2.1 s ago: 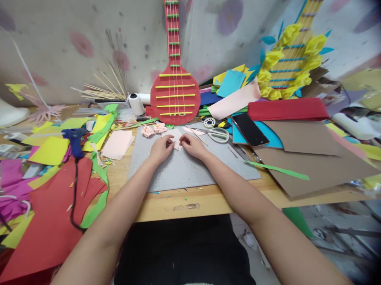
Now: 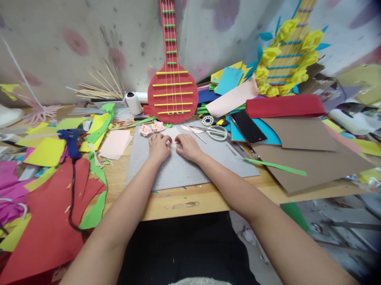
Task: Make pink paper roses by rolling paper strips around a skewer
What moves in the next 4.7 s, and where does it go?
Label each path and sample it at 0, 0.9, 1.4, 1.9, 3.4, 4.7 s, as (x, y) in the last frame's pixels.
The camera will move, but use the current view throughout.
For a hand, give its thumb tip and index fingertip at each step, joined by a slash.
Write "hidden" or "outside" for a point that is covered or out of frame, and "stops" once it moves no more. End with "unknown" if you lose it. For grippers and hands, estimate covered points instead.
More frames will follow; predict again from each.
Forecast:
left hand: (166, 145)/(171, 143) (166, 148)/(173, 144) (168, 143)/(171, 138) (164, 147)/(165, 147) (168, 145)/(170, 144) (154, 146)/(163, 140)
right hand: (178, 147)/(175, 143) (193, 137)/(188, 132) (177, 151)/(174, 141) (175, 146)/(172, 147) (172, 144)/(174, 140) (182, 143)/(174, 141)

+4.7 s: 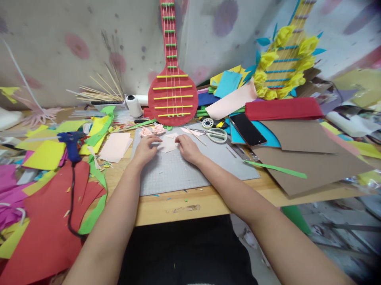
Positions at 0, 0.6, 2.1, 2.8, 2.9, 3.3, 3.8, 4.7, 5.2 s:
left hand: (154, 148)/(163, 142) (176, 156)/(174, 145) (170, 147)/(169, 138) (170, 147)/(169, 139) (169, 146)/(169, 141) (170, 146)/(169, 146) (166, 148)/(169, 146) (160, 149)/(166, 138) (165, 151)/(170, 140)
right hand: (182, 145)/(175, 143) (183, 146)/(178, 145) (175, 152)/(174, 146) (175, 148)/(173, 145) (175, 148)/(173, 147) (173, 148)/(173, 148) (175, 151)/(173, 148) (177, 151)/(172, 149) (180, 148)/(177, 147)

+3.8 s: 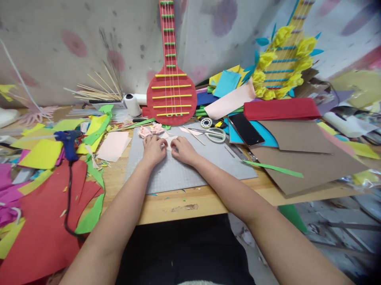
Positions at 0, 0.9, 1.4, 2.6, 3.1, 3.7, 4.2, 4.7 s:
left hand: (164, 147)/(167, 146) (158, 148)/(165, 137) (163, 151)/(168, 139) (166, 145)/(164, 138) (166, 145)/(165, 142) (168, 145)/(167, 146) (163, 145)/(167, 145) (161, 136)/(165, 132)
right hand: (173, 150)/(171, 147) (175, 151)/(170, 149) (179, 148)/(175, 146) (177, 144)/(176, 139) (176, 144)/(175, 144) (175, 144)/(174, 144) (180, 144)/(176, 144) (190, 136)/(186, 133)

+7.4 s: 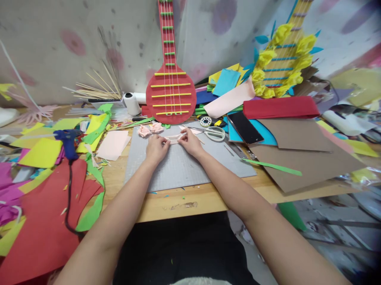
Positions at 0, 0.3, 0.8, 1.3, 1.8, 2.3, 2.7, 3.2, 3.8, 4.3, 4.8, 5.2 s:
small pale pink paper piece: (173, 139) (173, 139) (173, 139) (173, 139) (173, 139) (175, 140) (174, 140) (173, 140) (179, 140) (174, 144) (168, 134) (165, 134)
left hand: (169, 141)/(168, 143) (169, 141)/(166, 144) (169, 141)/(166, 146) (169, 142)/(166, 146) (170, 141)/(171, 141) (172, 142)/(170, 141) (172, 142)/(170, 141) (160, 142)/(166, 136) (176, 147)/(178, 138) (171, 145)/(168, 133) (175, 139)/(171, 135) (174, 140)/(168, 134)
right hand: (179, 141)/(180, 134) (179, 140)/(180, 133) (179, 139)/(180, 133) (179, 139)/(180, 138) (176, 140)/(178, 138) (184, 140)/(181, 137) (181, 139)/(178, 136) (185, 136)/(182, 133) (183, 140)/(182, 134) (180, 143)/(177, 133) (177, 136)/(181, 128) (175, 141)/(180, 129)

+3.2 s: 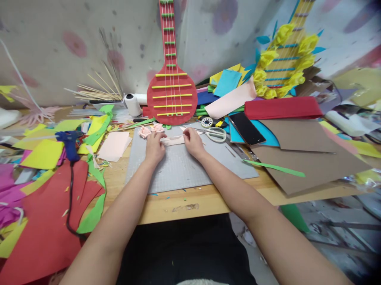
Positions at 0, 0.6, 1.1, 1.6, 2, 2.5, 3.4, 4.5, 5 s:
small pale pink paper piece: (174, 141) (180, 141) (175, 145) (169, 135) (166, 135) (166, 138) (172, 141) (170, 145) (172, 146)
left hand: (161, 143)/(167, 137) (177, 148)/(179, 139) (172, 146)/(169, 134) (176, 141)/(172, 136) (175, 141)/(170, 135) (174, 141)/(168, 136) (168, 141)/(164, 135) (166, 148)/(168, 142) (168, 152)/(173, 143)
right hand: (186, 137)/(183, 134) (184, 141)/(183, 135) (181, 144)/(178, 134) (178, 137)/(182, 129) (176, 142)/(182, 130) (175, 145)/(180, 132) (179, 140)/(180, 136) (178, 148)/(175, 144) (178, 146)/(176, 147)

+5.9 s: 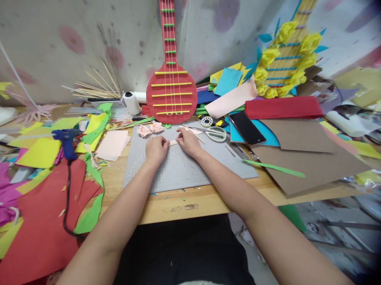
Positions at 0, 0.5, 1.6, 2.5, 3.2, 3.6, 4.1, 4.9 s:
left hand: (169, 142)/(168, 145) (169, 142)/(166, 143) (166, 142)/(165, 142) (171, 141)/(169, 141) (162, 135)/(159, 137) (170, 140)/(167, 141) (169, 140)/(166, 141) (168, 135)/(167, 139)
right hand: (178, 139)/(176, 132) (176, 139)/(176, 137) (176, 144)/(176, 144) (174, 143)/(175, 144) (179, 139)/(180, 142) (177, 140)/(178, 142) stops

